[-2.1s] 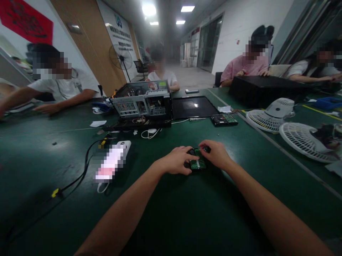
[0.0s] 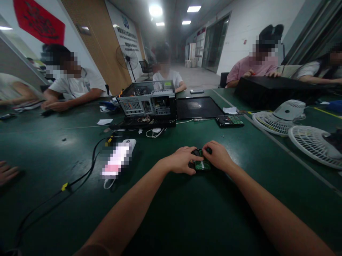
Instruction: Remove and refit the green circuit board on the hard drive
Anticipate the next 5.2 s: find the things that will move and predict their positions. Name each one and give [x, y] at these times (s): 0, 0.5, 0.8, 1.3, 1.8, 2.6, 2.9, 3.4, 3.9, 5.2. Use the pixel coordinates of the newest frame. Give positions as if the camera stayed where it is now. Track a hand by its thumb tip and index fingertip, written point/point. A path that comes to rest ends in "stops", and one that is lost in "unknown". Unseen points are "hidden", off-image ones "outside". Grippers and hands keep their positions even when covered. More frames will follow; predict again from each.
hard drive with green circuit board: [199, 160] [199, 160] [199, 160] [199, 160] [199, 160] [197, 159] [196, 154] [195, 154] [197, 152] [199, 149]
screwdriver with dark green handle: [208, 151] [210, 148] [210, 150] [208, 150] [215, 146] [221, 139] [221, 139] [218, 139] [225, 139] [226, 137]
left hand: [194, 173]/[204, 159] [195, 173]/[204, 159] [195, 173]/[204, 159] [195, 173]/[204, 159] [194, 173]/[204, 159] [190, 169]/[201, 148] [200, 168]/[209, 152] [208, 168]/[207, 160] [208, 168]/[207, 159] [203, 164]/[204, 157]
right hand: [203, 149]/[203, 151] [206, 148]/[206, 149] [204, 148]/[204, 149] [203, 149]/[203, 151] [210, 144]/[209, 143] [218, 137]/[224, 129] [221, 135]/[230, 127] [219, 136]/[227, 127] [226, 134]/[236, 127] [223, 136]/[229, 130]

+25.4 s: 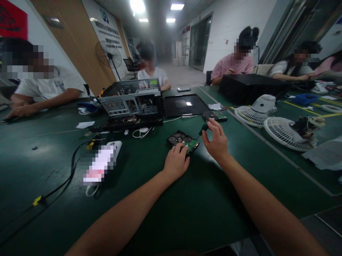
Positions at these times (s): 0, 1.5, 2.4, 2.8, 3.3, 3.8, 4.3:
screwdriver with dark green handle: [202, 131] [203, 132] [222, 130] [226, 143] [230, 145] [230, 145] hidden
right hand: [204, 133]/[206, 122] [204, 131]/[209, 123] [218, 127]/[219, 121] [208, 134]/[210, 130] [210, 134]/[210, 133] [212, 136]/[212, 135] [210, 136]/[211, 136]

